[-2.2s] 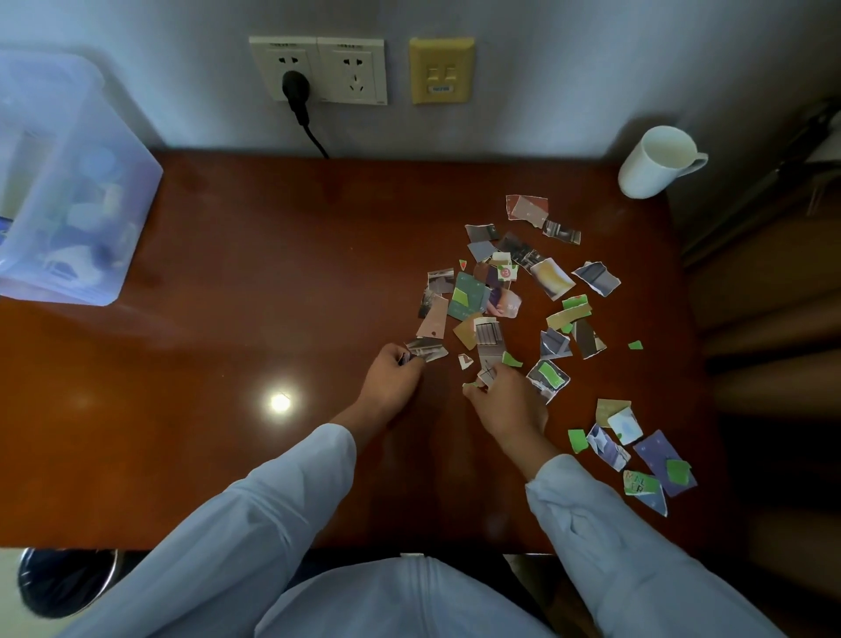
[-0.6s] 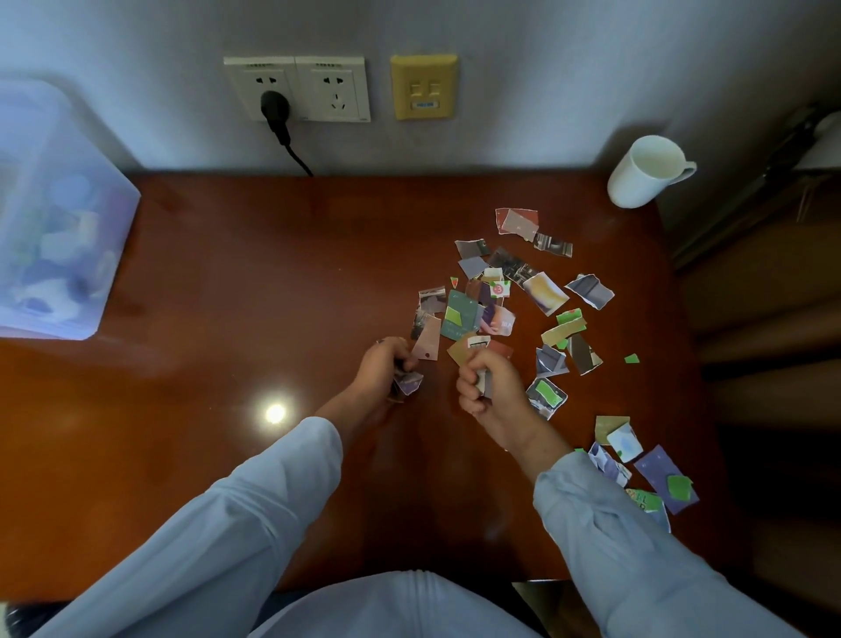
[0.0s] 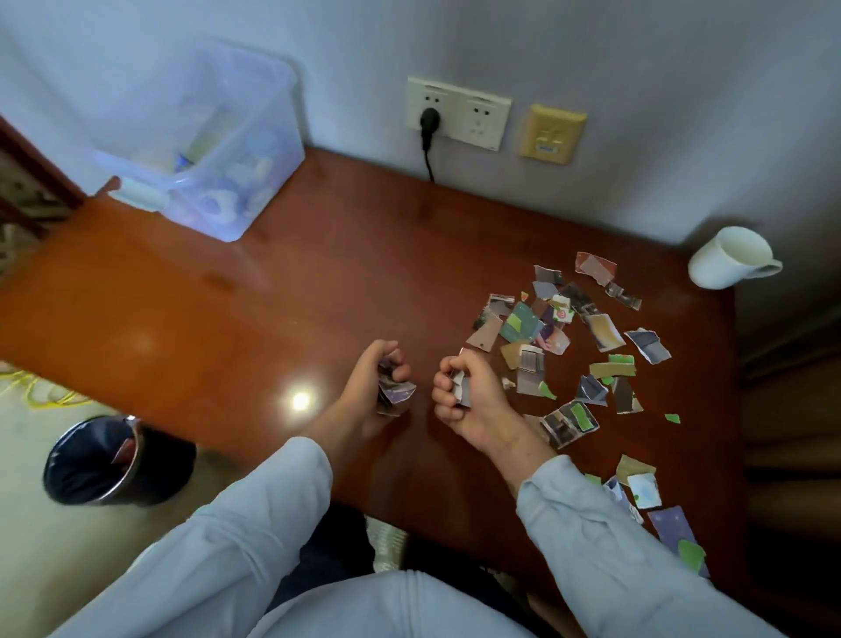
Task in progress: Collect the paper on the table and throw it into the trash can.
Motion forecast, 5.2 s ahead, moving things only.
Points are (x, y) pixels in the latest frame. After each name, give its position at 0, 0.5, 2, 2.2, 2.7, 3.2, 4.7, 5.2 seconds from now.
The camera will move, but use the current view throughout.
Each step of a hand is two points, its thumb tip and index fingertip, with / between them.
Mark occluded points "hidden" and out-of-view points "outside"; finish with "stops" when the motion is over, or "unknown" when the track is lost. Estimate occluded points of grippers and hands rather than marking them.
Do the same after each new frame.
bunch of dark printed paper scraps: (393, 389) (195, 402) (0, 457) (22, 460) (17, 450) hidden hidden hidden
bunch of grey and white paper scraps: (461, 388) (263, 374) (16, 428) (29, 443) (18, 447) hidden hidden hidden
left hand: (398, 346)/(392, 364) (190, 352)/(195, 374) outside (1, 455)/(26, 449) outside/(11, 459) outside (400, 379)/(420, 377) (541, 428)/(542, 422)
right hand: (446, 366)/(448, 371) (247, 357)/(243, 363) outside/(1, 432) (9, 431)/(20, 443) (22, 436)/(30, 436) outside (459, 415)/(464, 396) (558, 431)/(577, 424)

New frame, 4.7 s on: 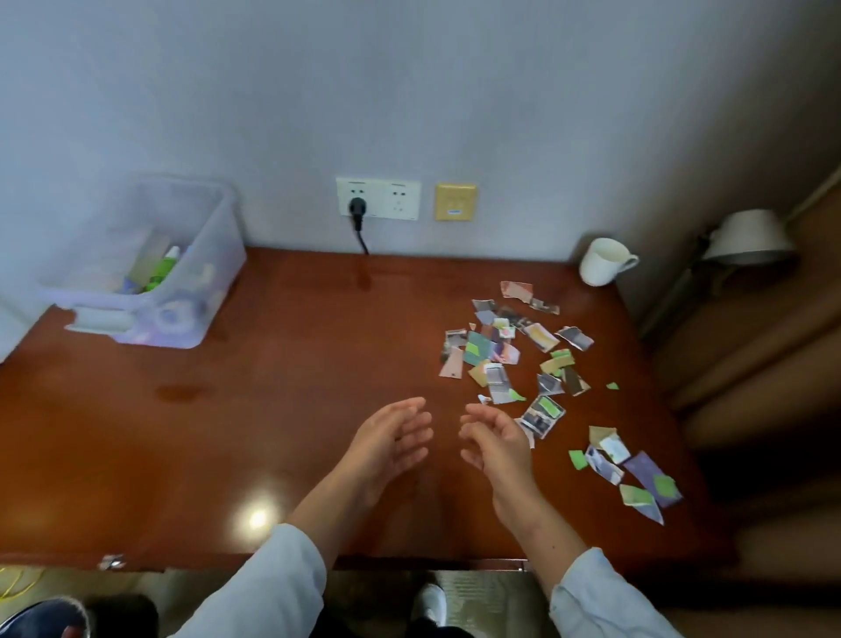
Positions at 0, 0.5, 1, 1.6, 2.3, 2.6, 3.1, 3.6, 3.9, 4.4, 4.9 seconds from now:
bunch of red, green and grey paper scraps: (541, 414) (541, 414) (541, 414) (540, 415) (536, 408) (543, 417) (520, 396) (517, 395) (515, 384) (511, 367) (503, 376)
left hand: (413, 408)/(427, 402) (529, 418)/(528, 412) (533, 430)/(519, 408) (521, 419)/(521, 409) (491, 382)/(498, 389) (493, 373)/(488, 382) (489, 394)/(487, 393) (492, 395)/(486, 394) (480, 372)/(476, 372) (482, 373)/(474, 360) (487, 369)/(484, 371)
right hand: (467, 423)/(466, 407) (542, 418)/(553, 409) (540, 411)/(561, 397) (534, 423)/(555, 400) (533, 408)/(539, 394) (539, 395)/(530, 397) (515, 392)/(517, 383) (513, 391)/(513, 387) (516, 385)/(517, 386) (501, 375)/(498, 362) (493, 375)/(494, 371)

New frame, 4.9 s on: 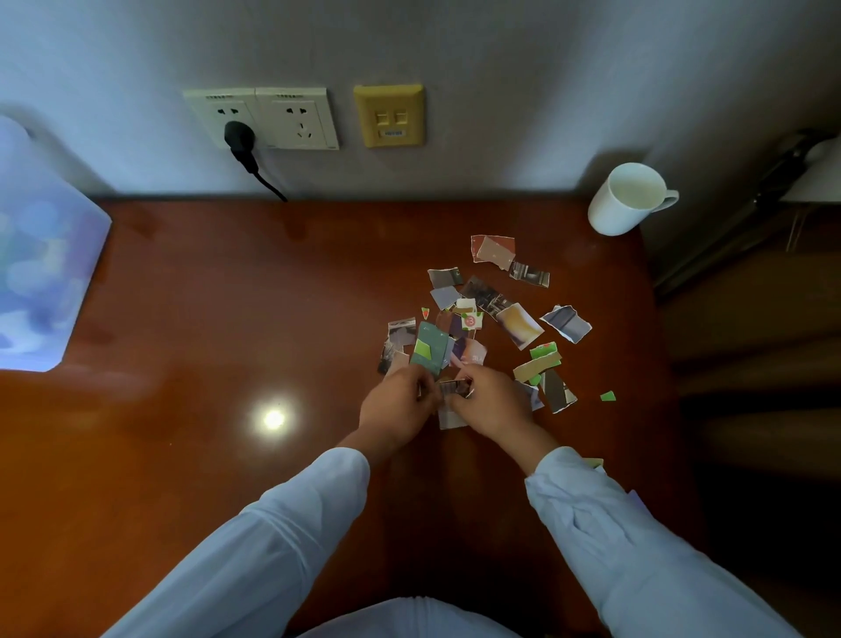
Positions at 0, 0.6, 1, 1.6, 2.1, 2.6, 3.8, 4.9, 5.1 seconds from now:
bunch of tan and pink paper scraps: (398, 363) (406, 360) (396, 375) (393, 363) (384, 362) (404, 333) (296, 439) outside outside
bunch of red, green and grey paper scraps: (461, 388) (447, 385) (459, 351) (461, 364) (462, 375) (456, 326) (371, 396) outside outside
left hand: (437, 387)/(433, 389) (395, 357)/(409, 362) (390, 346)/(382, 361) (400, 364)/(388, 368) (383, 344)/(391, 340) (411, 325)/(393, 310) (295, 461)/(278, 458) outside outside
right hand: (447, 390)/(451, 380) (443, 370)/(433, 355) (427, 348)/(436, 354) (418, 350)/(423, 353) (444, 349)/(454, 340) (453, 329)/(458, 293) (332, 397)/(345, 383) outside outside

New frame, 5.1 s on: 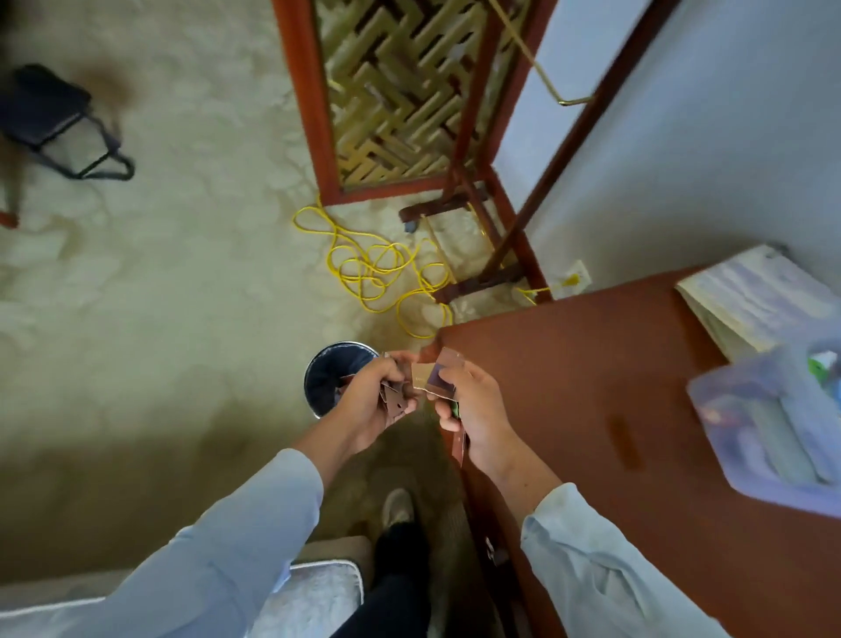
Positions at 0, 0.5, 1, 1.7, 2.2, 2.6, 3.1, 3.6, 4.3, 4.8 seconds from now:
bunch of tan and pink paper scraps: (394, 397) (326, 396) (336, 398) (362, 396) (362, 396) hidden hidden hidden hidden hidden
bunch of red, green and grey paper scraps: (445, 385) (375, 378) (367, 387) (359, 384) (359, 384) hidden hidden hidden hidden hidden
left hand: (402, 381)/(416, 364) (322, 360)/(329, 357) (320, 369)/(334, 371) (331, 375)/(339, 375) (348, 406)/(358, 404) (427, 540)/(439, 538) outside outside outside outside
right hand: (441, 375)/(438, 380) (358, 361)/(354, 356) (353, 374)/(353, 374) (357, 376)/(358, 372) (377, 417)/(385, 401) (476, 575)/(481, 543) outside outside outside outside

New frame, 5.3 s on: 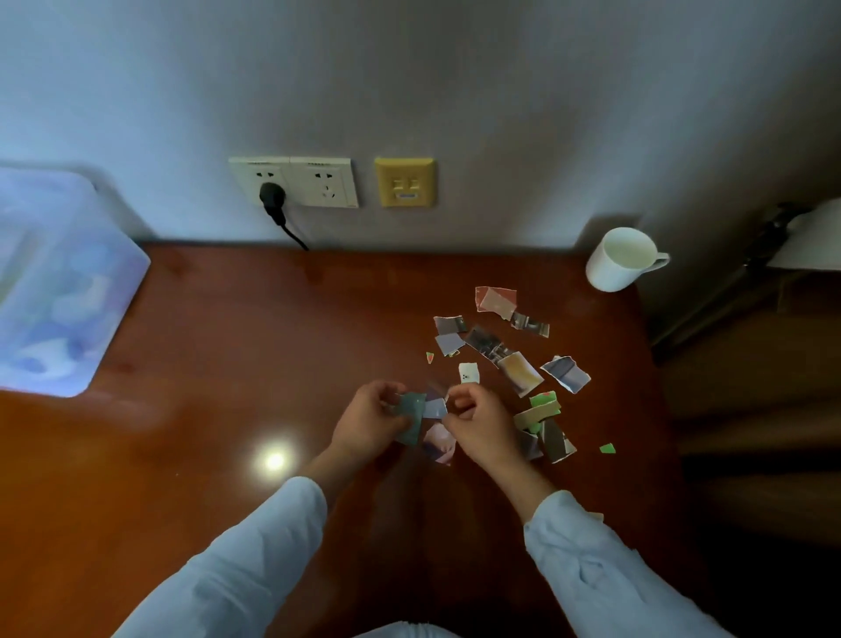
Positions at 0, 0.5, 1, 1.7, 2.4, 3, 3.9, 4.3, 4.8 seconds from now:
bunch of teal and dark paper scraps: (410, 417) (407, 418) (377, 418) (389, 406) (387, 398) (423, 387) (442, 389) (420, 366) (403, 365)
left hand: (405, 422)/(403, 395) (406, 416)/(394, 387) (367, 394)/(382, 384) (397, 422)/(375, 392) (400, 372)/(394, 362) (426, 395)/(431, 369) (452, 402)/(447, 378) (431, 376)/(433, 368) (422, 337)/(422, 324)
right hand: (448, 416)/(445, 393) (433, 406)/(436, 398) (438, 403)/(434, 382) (429, 398)/(451, 372) (428, 397)/(454, 372) (433, 400)/(456, 382) (464, 379)/(473, 376) (471, 377)/(469, 367) (457, 322)/(462, 327)

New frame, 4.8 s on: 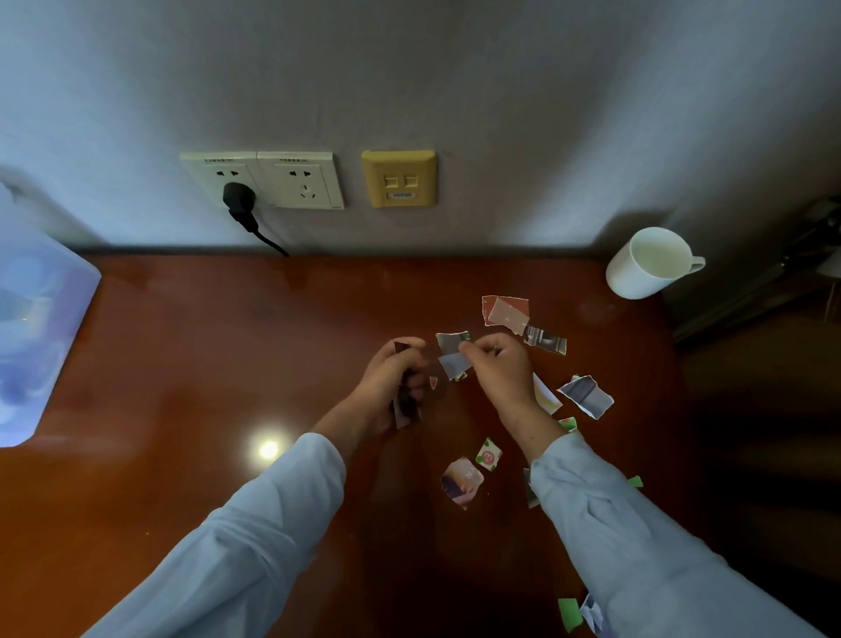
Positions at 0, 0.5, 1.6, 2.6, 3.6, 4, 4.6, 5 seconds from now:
bunch of teal and dark paper scraps: (405, 399) (422, 377) (455, 358) hidden (454, 371) (453, 393) (394, 506) (412, 544)
bunch of black and grey paper scraps: hidden hidden (491, 355) (486, 357) (483, 359) (498, 355) (496, 487) (552, 490)
left hand: (425, 365)/(426, 349) (438, 384)/(431, 376) (461, 371)/(462, 336) (441, 355)/(433, 358) (462, 370)/(458, 365) (457, 364)/(450, 373) (400, 466)/(394, 462) (451, 479)/(454, 488)
right hand: (464, 343)/(470, 350) (447, 338)/(467, 341) (484, 364)/(498, 338) (483, 365)/(494, 348) (486, 361)/(488, 351) (486, 348)/(489, 345) (496, 462)/(481, 449) (503, 465)/(508, 478)

